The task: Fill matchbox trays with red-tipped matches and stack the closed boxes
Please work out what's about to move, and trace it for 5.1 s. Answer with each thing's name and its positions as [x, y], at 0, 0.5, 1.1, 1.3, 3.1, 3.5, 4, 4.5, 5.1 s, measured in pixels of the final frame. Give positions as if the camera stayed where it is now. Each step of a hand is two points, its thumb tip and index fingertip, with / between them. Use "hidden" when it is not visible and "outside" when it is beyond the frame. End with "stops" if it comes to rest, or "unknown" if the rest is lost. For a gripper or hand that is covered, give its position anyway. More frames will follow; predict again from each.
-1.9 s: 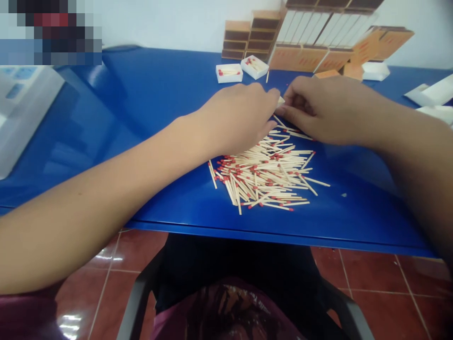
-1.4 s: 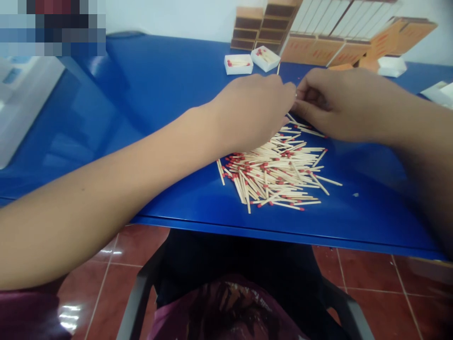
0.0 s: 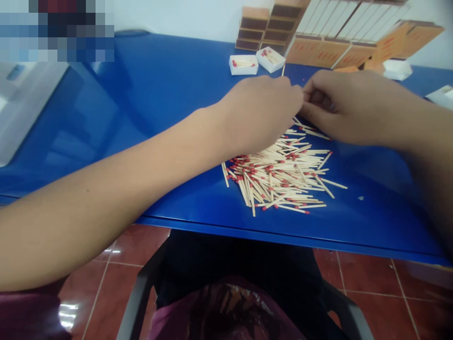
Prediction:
left hand: [288, 121]/[283, 104] [286, 121]/[284, 105] [286, 121]/[287, 104] [286, 121]/[289, 105] [285, 127]/[284, 109] [286, 126]/[286, 106] [286, 114]/[284, 101] [286, 107]/[279, 106] [287, 105]/[281, 105]
right hand: [290, 108]/[303, 106] [293, 108]/[304, 107] [293, 108]/[305, 107] [296, 109]/[309, 107] [292, 112]/[316, 111] [294, 110]/[315, 107] [293, 109]/[307, 106] [294, 109]/[302, 107] [297, 108]/[304, 110]

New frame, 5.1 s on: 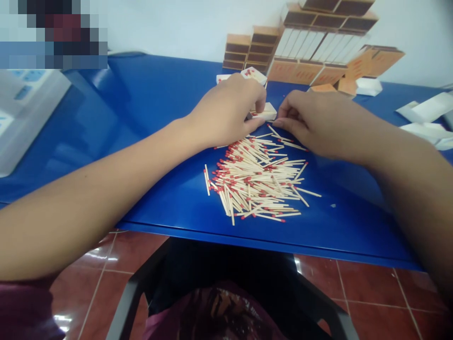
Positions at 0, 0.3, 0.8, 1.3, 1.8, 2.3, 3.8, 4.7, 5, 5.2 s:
white matchbox tray with matches: [265, 112] [262, 113] [263, 117] stops
red-tipped match: hidden [272, 122] [275, 109] [269, 110] [263, 115] hidden hidden hidden hidden hidden
right hand: [275, 123]/[282, 125] [284, 122]/[291, 125] [278, 112]/[281, 119] [271, 112]/[267, 117] [271, 113]/[259, 117] [272, 115]/[265, 119] [287, 123]/[291, 125] [288, 124]/[288, 125] [287, 127]/[285, 128] [284, 126]/[280, 126]

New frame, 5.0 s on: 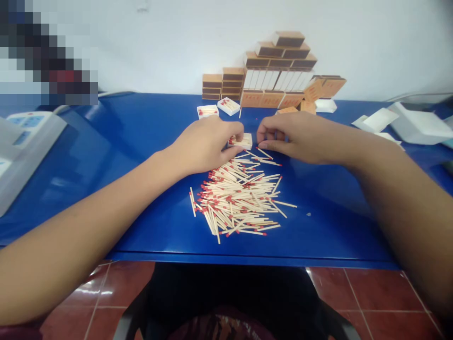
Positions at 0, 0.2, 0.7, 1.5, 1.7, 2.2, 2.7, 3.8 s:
left hand: [239, 150]/[238, 145] [239, 150]/[238, 145] [238, 149]/[237, 145] [240, 149]/[239, 146] [242, 149]/[241, 146] [245, 152]/[243, 149] stops
right hand: [262, 147]/[262, 148] [260, 147]/[257, 146] [257, 151]/[264, 151] [251, 150]/[253, 149] [250, 150]/[254, 149] [252, 149]/[259, 145] [252, 149]/[258, 145] [249, 149]/[257, 149]

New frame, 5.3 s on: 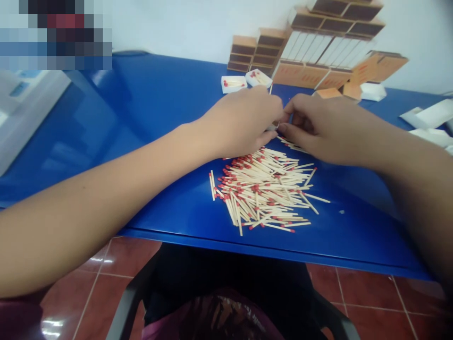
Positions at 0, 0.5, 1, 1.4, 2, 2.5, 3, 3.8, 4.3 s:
white matchbox tray with matches: [273, 126] [269, 121] [264, 123] [263, 123] [264, 115] [268, 113] [266, 114] [264, 117] [266, 120]
left hand: [273, 133]/[266, 137] [274, 126]/[262, 133] [271, 127]/[261, 132] [273, 127]/[260, 135] [269, 123]/[262, 127] [273, 121]/[257, 134] [282, 119]/[262, 130] [274, 123]/[258, 131] [273, 127]/[262, 133]

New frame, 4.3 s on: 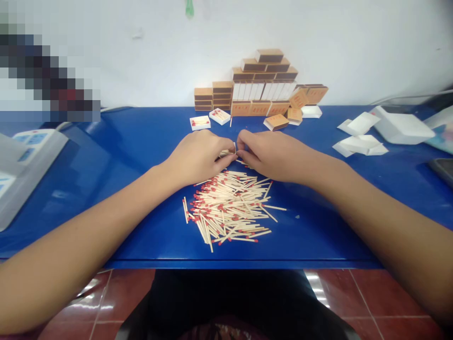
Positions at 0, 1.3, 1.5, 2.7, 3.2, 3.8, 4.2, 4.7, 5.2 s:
white matchbox tray with matches: [227, 150] [218, 158] [218, 158] [223, 145] [225, 146] [233, 153] stops
red-tipped match: hidden hidden hidden [234, 175] [235, 164] [234, 147] [233, 145] [231, 147] hidden
left hand: [233, 156]/[228, 160] [211, 101]/[208, 107] [206, 99]/[204, 106] [224, 152]/[218, 146] [226, 154]/[219, 146] [234, 162]/[225, 153] [235, 160]/[226, 150] [234, 163]/[229, 147] [232, 164]/[233, 135]
right hand: [241, 152]/[242, 153] [224, 164]/[229, 155] [223, 162]/[228, 160] [235, 176]/[244, 172] [243, 165]/[247, 169] [238, 145]/[241, 149] [243, 146]/[247, 148] [244, 146]/[242, 151] [237, 145]/[239, 150]

